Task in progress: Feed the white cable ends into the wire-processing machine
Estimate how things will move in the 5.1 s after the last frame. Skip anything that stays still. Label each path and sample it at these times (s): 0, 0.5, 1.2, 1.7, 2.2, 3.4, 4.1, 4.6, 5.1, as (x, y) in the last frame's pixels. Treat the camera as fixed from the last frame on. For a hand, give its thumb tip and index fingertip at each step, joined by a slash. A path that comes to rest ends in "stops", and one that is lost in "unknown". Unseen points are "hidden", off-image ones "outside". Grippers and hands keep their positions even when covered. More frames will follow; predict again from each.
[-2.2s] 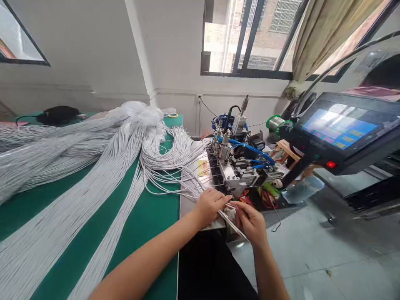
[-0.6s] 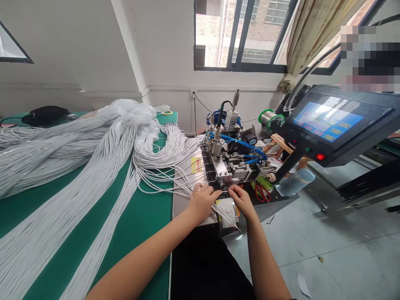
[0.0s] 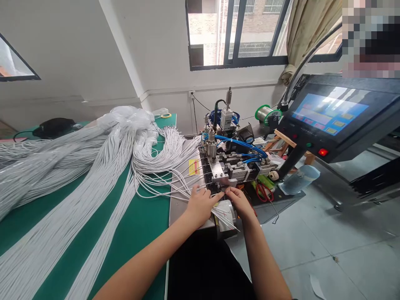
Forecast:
white cable: hidden hidden (211, 211) (222, 196) (221, 196) (221, 191) (222, 191) (221, 191) (218, 194)
left hand: (209, 201)/(223, 193) (210, 202)/(216, 196) (209, 200)/(215, 190) (214, 201)/(219, 194) (212, 203)/(218, 198) (208, 203)/(219, 192) (209, 203)/(221, 192) (211, 201)/(219, 193) (208, 200)/(214, 195)
right hand: (225, 191)/(229, 197) (238, 198)/(237, 205) (213, 219)/(216, 220) (227, 196)/(229, 203) (229, 191)/(229, 193) (225, 191)/(229, 199) (225, 190)/(230, 198) (225, 191)/(229, 197) (231, 195)/(233, 202)

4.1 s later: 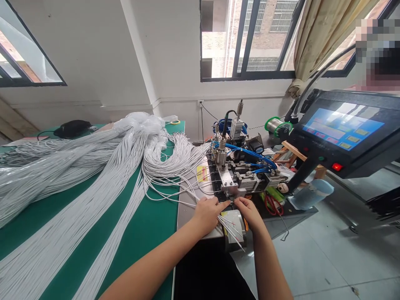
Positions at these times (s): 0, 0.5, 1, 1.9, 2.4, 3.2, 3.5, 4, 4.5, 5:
white cable: hidden hidden hidden (230, 208) (228, 204) (230, 201) (230, 202) (231, 201) (229, 202) (219, 193)
left hand: (216, 212)/(230, 202) (219, 210)/(228, 202) (216, 209)/(222, 204) (225, 214)/(230, 204) (222, 205)/(222, 207) (218, 207)/(227, 201) (219, 209)/(228, 202) (219, 210)/(231, 202) (218, 209)/(225, 203) (215, 206)/(220, 195)
right hand: (234, 200)/(238, 208) (234, 201)/(238, 208) (240, 205)/(241, 213) (238, 208)/(237, 205) (236, 202)/(233, 199) (233, 199)/(236, 205) (233, 200)/(236, 208) (234, 199)/(238, 206) (239, 202)/(241, 210) (247, 206)/(248, 214)

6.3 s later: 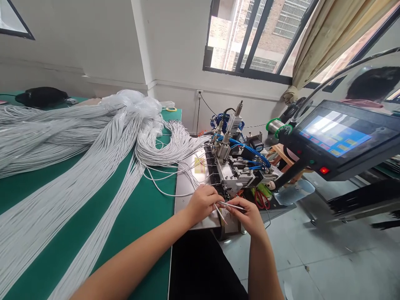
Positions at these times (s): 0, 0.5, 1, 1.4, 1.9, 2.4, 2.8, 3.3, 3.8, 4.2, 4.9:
white cable: (227, 205) (228, 196) (227, 198) (228, 196) (227, 193) (227, 194) (226, 195) stops
left hand: (223, 202)/(223, 201) (221, 196)/(224, 194) (219, 198)/(222, 199) (218, 198)/(227, 196) (215, 199)/(225, 194) (216, 199)/(225, 194) (216, 198)/(223, 195) (215, 198)/(221, 196) stops
right hand: (227, 207)/(226, 207) (235, 195)/(234, 196) (233, 198)/(229, 197) (233, 197)/(232, 199) (231, 193)/(233, 199) (231, 193)/(234, 199) (232, 193)/(232, 200) (231, 194)/(231, 201) (231, 194)/(233, 202) (231, 193)/(234, 201) (240, 215)/(238, 214)

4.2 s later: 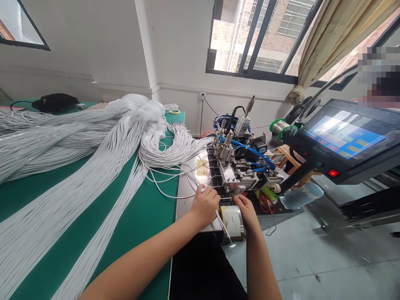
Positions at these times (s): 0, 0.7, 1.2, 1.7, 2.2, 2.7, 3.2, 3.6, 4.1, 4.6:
white cable: hidden hidden (218, 212) (228, 199) (230, 200) (231, 197) (232, 198) (232, 198) (232, 198) (236, 200)
left hand: (217, 201)/(219, 200) (215, 201)/(221, 200) (219, 201)/(224, 198) (222, 201)/(224, 200) (224, 199)/(224, 200) (218, 202)/(228, 199) (217, 204)/(230, 199) stops
right hand: (233, 196)/(237, 205) (242, 219)/(240, 218) (224, 228)/(216, 218) (235, 197)/(234, 196) (237, 199)/(234, 200) (235, 197)/(236, 205) (235, 198)/(237, 205) (234, 196)/(237, 204) (234, 197)/(235, 204) (239, 198)/(239, 202)

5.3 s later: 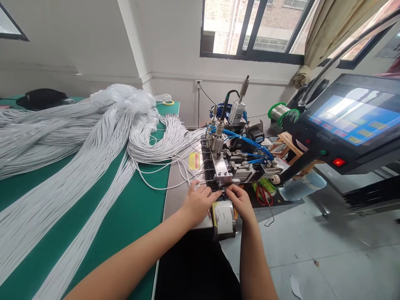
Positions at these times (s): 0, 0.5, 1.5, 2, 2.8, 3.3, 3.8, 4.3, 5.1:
white cable: (223, 191) (223, 191) (221, 193) (209, 181) hidden hidden hidden hidden hidden
white cable: hidden hidden hidden hidden (208, 207) (217, 191) (219, 195) (221, 195) (221, 192)
left hand: (208, 200)/(220, 192) (211, 200)/(221, 192) (211, 198)/(217, 193) (204, 193)/(211, 182) (207, 206)/(220, 191) (209, 194)/(217, 185) (210, 196)/(209, 198) (210, 198)/(216, 196) (208, 199)/(218, 193)
right hand: (227, 190)/(229, 196) (226, 190)/(230, 197) (227, 190)/(229, 197) (240, 193)/(239, 198) (208, 213)/(207, 211) (223, 194)/(224, 193) (233, 191)/(231, 187) (227, 195)/(227, 194) (226, 190)/(230, 197)

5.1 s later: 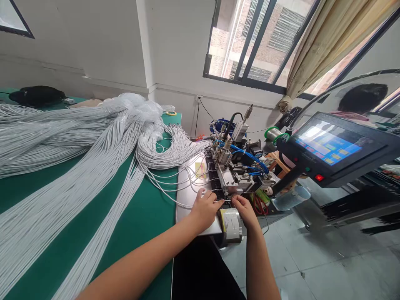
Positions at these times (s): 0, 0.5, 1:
white cable: (227, 200) (226, 201) (213, 191)
left hand: (216, 207)/(224, 202) (216, 207)/(222, 201) (216, 205)/(217, 192)
right hand: (232, 198)/(235, 205) (233, 200)/(234, 207) (243, 209)/(242, 210)

